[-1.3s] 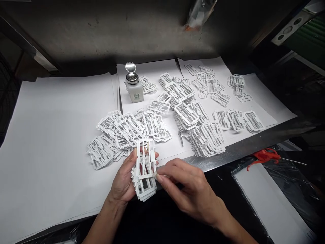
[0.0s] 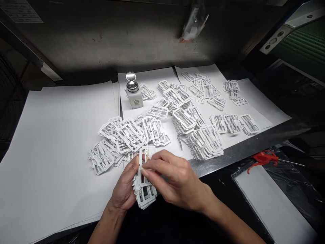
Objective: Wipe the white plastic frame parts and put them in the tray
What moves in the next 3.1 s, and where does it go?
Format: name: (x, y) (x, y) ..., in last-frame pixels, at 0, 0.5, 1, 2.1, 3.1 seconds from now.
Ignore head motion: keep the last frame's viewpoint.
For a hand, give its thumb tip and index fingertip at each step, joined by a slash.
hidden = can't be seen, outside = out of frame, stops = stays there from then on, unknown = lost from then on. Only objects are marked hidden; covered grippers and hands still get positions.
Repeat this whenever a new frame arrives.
stack of white plastic frames: (145, 190) (144, 192) (143, 194) (137, 191) (134, 195)
white plastic frame: (145, 167) (146, 169) (145, 169) (155, 175) (149, 189)
small white wiping cloth: (143, 167) (150, 148) (165, 150) (176, 172) (158, 180)
left hand: (140, 159)/(146, 154) (140, 161)/(148, 160) (140, 160)/(147, 161) (144, 161)/(148, 159) (134, 164)/(145, 159)
right hand: (148, 172)/(140, 168) (157, 150)/(153, 149) (168, 149)/(166, 151) (169, 159)/(169, 166) (151, 169)/(164, 179)

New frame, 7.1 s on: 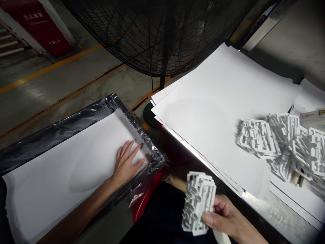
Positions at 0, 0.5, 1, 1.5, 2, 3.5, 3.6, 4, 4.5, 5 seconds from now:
stack of white plastic frames: (199, 203) (143, 168) (139, 156) (140, 156) (138, 159) (139, 158) (138, 158) (129, 167) (131, 166) (132, 165)
small white wiping cloth: (221, 237) (147, 203) (175, 213) (180, 214) (182, 214) stops
left hand: (143, 158)/(141, 147) (153, 158)/(144, 146) (142, 146)/(137, 140) (141, 146)/(135, 140) (139, 147)/(136, 150) (143, 148)/(138, 146) (142, 148)/(137, 146) (129, 153)/(125, 155) unknown
right hand: (202, 216)/(196, 221) (145, 185)/(146, 181) (167, 193)/(163, 190) (173, 194)/(169, 193) (174, 194)/(171, 193) stops

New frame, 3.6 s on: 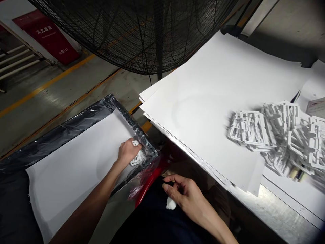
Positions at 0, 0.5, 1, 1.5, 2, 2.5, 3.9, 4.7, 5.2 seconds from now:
stack of white plastic frames: (137, 154) (128, 162) (129, 161) (131, 160) (124, 163) (124, 163) (122, 165) (120, 167) (120, 168)
left hand: (139, 144)/(135, 143) (127, 149)/(124, 151) unknown

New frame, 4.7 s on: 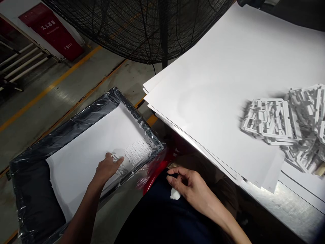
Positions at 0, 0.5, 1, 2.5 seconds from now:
stack of white plastic frames: (127, 159) (127, 159) (126, 159) (121, 162)
left hand: (123, 156)/(112, 155) (122, 158)/(115, 158) (121, 159)/(117, 157) (114, 167)/(109, 165)

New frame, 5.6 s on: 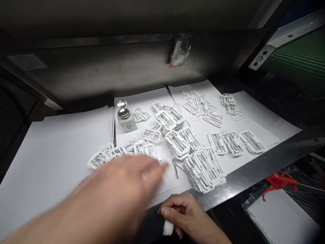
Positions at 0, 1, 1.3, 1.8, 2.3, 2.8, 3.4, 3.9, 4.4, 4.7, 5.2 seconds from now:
white plastic frame: hidden (145, 155) (142, 163) (141, 217) (139, 219) (139, 220) (141, 217) (143, 213) (144, 211) (144, 212) (142, 206)
small white wiping cloth: (168, 227) (170, 215) (168, 211) (154, 214) (157, 190) (158, 197) (160, 206) (163, 199) (153, 224) (148, 219) (160, 226)
left hand: (145, 166)/(146, 154) (145, 157)/(139, 154) (140, 172)/(134, 178) (148, 233)/(154, 200) (137, 198)/(156, 204) (138, 199)/(154, 205) (140, 197)/(153, 203) (141, 196)/(154, 196) (142, 194)/(154, 194) (142, 194)/(154, 193) (137, 191)/(153, 189)
right hand: (161, 210)/(160, 219) (165, 200)/(163, 209) (167, 210)/(165, 207) (154, 206)/(153, 210) (154, 193)/(154, 187) (157, 200)/(153, 194) (161, 207)/(157, 205) (164, 203)/(159, 199) (159, 229)/(150, 227) (150, 226)/(142, 222) (161, 231)/(156, 232)

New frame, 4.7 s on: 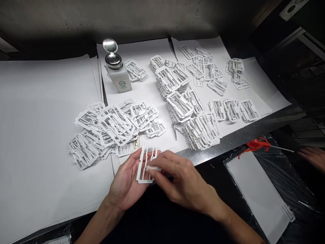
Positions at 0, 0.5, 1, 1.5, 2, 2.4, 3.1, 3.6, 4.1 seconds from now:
small white wiping cloth: (152, 169) (162, 174) (165, 178) (159, 147) (159, 155) (160, 155) (151, 151) (164, 156) (144, 179)
left hand: (144, 151)/(156, 150) (138, 149)/(155, 147) (144, 152)/(148, 142) (143, 150)/(155, 149) (143, 149)/(151, 150) (144, 151)/(151, 152) (146, 152)/(153, 152) (141, 148)/(153, 142) (138, 147)/(148, 138)
right hand: (154, 173)/(146, 171) (164, 177)/(159, 178) (157, 178)/(164, 187) (158, 152)/(155, 146) (161, 158)/(158, 158) (163, 155)/(159, 154) (155, 153)/(152, 152) (163, 160)/(159, 158) (151, 182)/(147, 184)

